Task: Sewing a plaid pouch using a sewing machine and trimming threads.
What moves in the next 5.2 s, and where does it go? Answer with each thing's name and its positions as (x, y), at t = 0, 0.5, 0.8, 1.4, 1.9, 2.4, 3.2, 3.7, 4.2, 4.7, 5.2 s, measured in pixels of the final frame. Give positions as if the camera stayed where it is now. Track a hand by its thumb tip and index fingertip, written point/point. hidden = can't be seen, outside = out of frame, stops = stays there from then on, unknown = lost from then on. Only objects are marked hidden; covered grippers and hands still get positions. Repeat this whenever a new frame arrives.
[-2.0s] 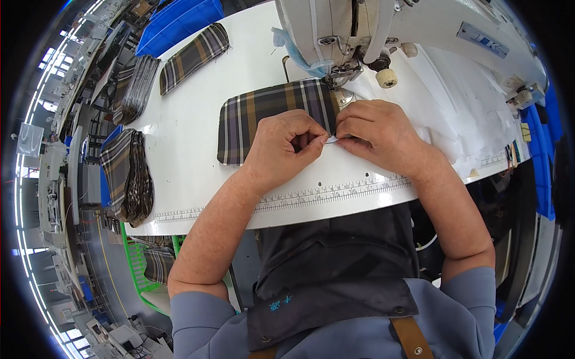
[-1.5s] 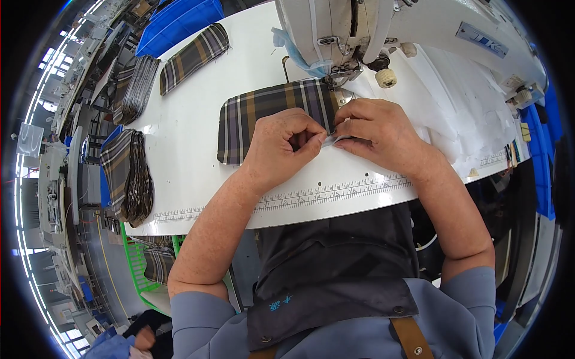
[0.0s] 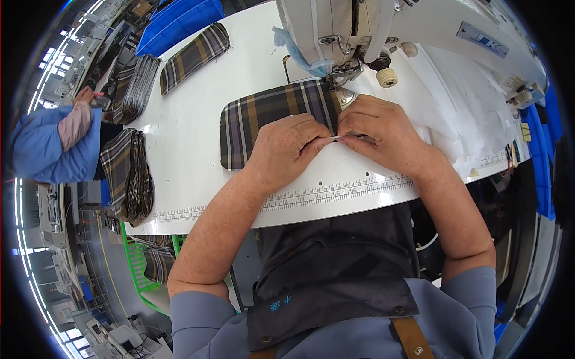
plaid fabric pouch panel: (279, 117) (279, 117) (279, 117) (278, 116) (278, 116) (278, 116) (277, 115) (278, 116) (277, 118) (275, 116) (272, 104)
left hand: (326, 142)/(324, 136) (327, 145)/(324, 137) (326, 144)/(326, 136) (325, 142)/(324, 135) (325, 142)/(324, 136) (325, 142)/(323, 136) (321, 135)/(320, 131) (322, 137)/(320, 133) (322, 143)/(334, 117) (319, 145)/(329, 112) (319, 129)/(326, 96)
right hand: (345, 140)/(345, 132) (347, 139)/(350, 133) (348, 140)/(350, 134) (346, 139)/(347, 132) (347, 138)/(347, 132) (347, 138)/(346, 132) (348, 134)/(341, 118) (343, 135)/(343, 126) (351, 145)/(350, 138) (348, 150)/(343, 140) (344, 131)/(344, 126)

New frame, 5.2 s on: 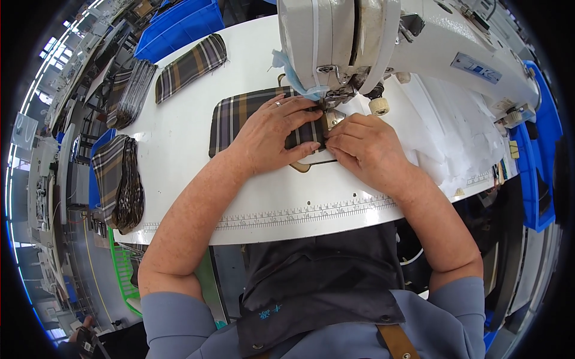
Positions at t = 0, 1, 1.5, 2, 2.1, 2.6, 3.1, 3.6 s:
plaid fabric pouch panel: (266, 121) (265, 106) (266, 109) (267, 123) (268, 123) (275, 140) (282, 144) (283, 145)
left hand: (310, 147)/(318, 115) (321, 125)/(327, 120) (325, 120)/(328, 117) (325, 127)/(325, 118) (324, 128)/(327, 119) (328, 135)/(325, 112) stops
right hand: (335, 152)/(335, 146) (344, 136)/(339, 116) (345, 132)/(338, 107) (344, 134)/(336, 110) stops

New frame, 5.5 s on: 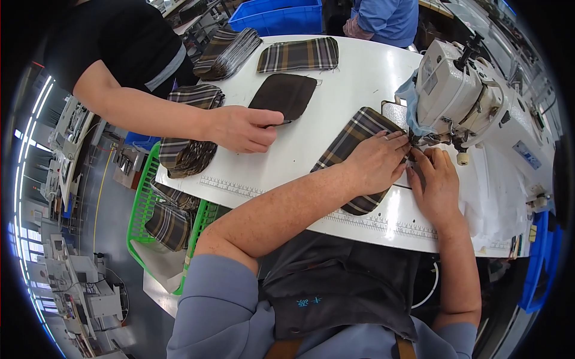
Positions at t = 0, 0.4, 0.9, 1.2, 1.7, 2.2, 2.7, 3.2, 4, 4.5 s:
plaid fabric pouch panel: (361, 160) (360, 160) (360, 159) (360, 160) (360, 160) (364, 165) (371, 168) (374, 165) (373, 167) (378, 141)
left hand: (402, 166)/(406, 143) (401, 165)/(405, 144) (402, 164)/(405, 142) (401, 166)/(405, 144) (397, 166)/(402, 146) (396, 170)/(400, 146) (405, 169)/(403, 142) (406, 170)/(402, 138) (373, 230)/(390, 217) (385, 195)/(397, 189)

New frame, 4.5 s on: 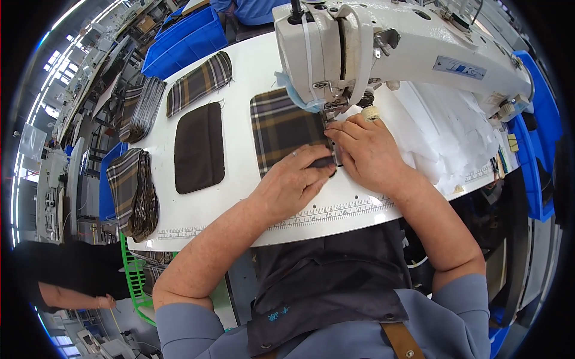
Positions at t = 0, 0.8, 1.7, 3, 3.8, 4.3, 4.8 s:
plaid fabric pouch panel: (291, 133) (287, 119) (281, 156) (298, 165) (296, 163) (292, 142) (290, 127)
left hand: (321, 181)/(332, 170) (303, 114)/(306, 100) (309, 152)/(306, 120) (331, 155)/(318, 119) (330, 174)/(330, 147) (324, 148)/(320, 123) (318, 126)/(310, 103)
right hand: (340, 150)/(332, 133) (342, 147)/(334, 130) (336, 178)/(328, 169) (349, 196)/(343, 186) (347, 198)/(341, 188) (344, 174)/(342, 167) (341, 157)/(336, 152)

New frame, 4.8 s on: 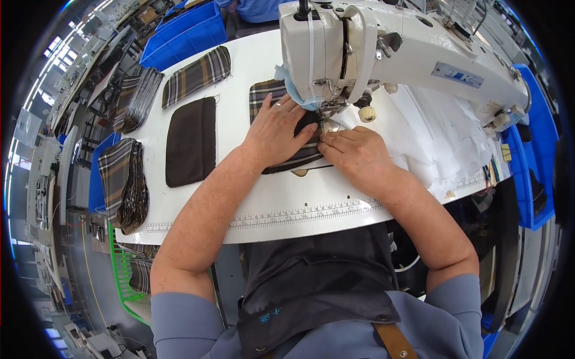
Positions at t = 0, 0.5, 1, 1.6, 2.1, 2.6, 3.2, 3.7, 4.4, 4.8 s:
plaid fabric pouch panel: (285, 125) (286, 124) (285, 117) (283, 105) (274, 101) (264, 137) (271, 147) (269, 134) (276, 151) (275, 151)
left hand: (312, 125)/(306, 103) (315, 150)/(306, 114) (310, 146)/(311, 120) (306, 147)/(315, 139) (308, 134)/(314, 127) (312, 140)/(315, 127) (327, 163)/(314, 125) (311, 164)/(319, 155) (314, 132)/(314, 121) (313, 133)/(305, 112)
right hand: (334, 157)/(330, 151) (333, 166)/(333, 161) (332, 161)/(331, 155) (332, 153)/(327, 141) (329, 147)/(329, 127) (331, 147)/(329, 127) (337, 149)/(330, 134) (336, 149)/(329, 136) (335, 146)/(330, 129) (335, 145)/(329, 128)

